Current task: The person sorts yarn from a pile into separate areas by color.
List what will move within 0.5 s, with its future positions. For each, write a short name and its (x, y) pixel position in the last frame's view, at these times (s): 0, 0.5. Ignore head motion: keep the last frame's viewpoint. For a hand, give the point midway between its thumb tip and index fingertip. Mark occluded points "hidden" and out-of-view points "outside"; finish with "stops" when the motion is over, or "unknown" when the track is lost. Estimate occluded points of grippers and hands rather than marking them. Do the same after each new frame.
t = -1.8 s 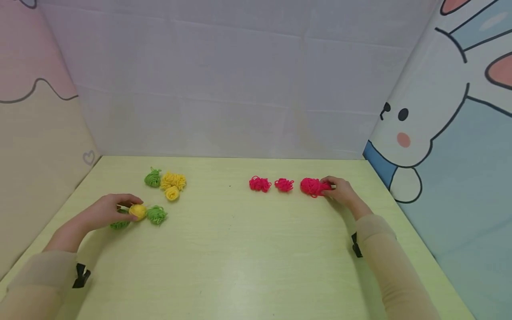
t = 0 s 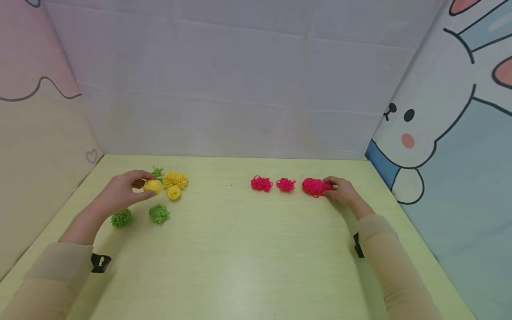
small yellow yarn ball: (153, 187) (166, 180)
left hand: (155, 187) (166, 180)

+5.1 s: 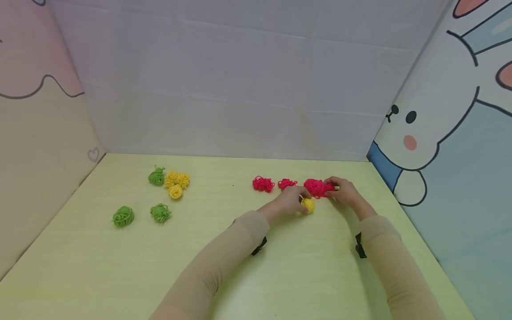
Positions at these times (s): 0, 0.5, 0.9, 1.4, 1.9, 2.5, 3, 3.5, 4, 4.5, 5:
left hand: (309, 205) (309, 203) (299, 195) (273, 181) (240, 171) (202, 170) (182, 177) (175, 187) (176, 191) stops

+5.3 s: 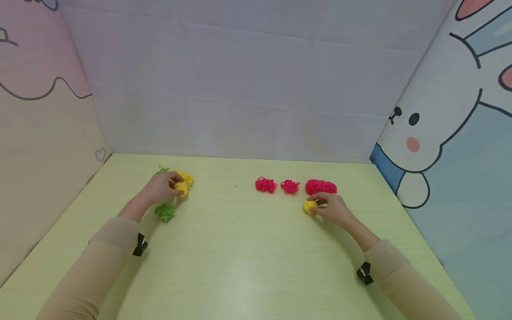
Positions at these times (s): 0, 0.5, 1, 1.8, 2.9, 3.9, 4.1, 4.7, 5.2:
small yellow yarn ball: (181, 188) (188, 183) (201, 181) (229, 183) (270, 195) (284, 207) stops
left hand: (182, 188) (189, 183) (202, 181) (231, 184) (272, 195) (287, 206) (286, 205) stops

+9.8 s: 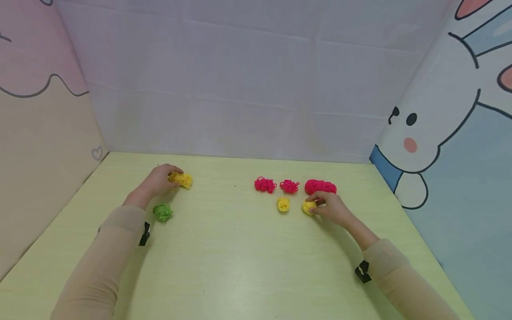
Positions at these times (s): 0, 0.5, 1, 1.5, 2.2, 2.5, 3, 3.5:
loose yellow yarn bundle: (180, 180) (181, 182) (184, 179) (188, 170) (197, 164) (204, 162) (214, 162) (231, 172)
left hand: (179, 179) (180, 180) (182, 176) (185, 169) (195, 164) (202, 162) (213, 162) (228, 172)

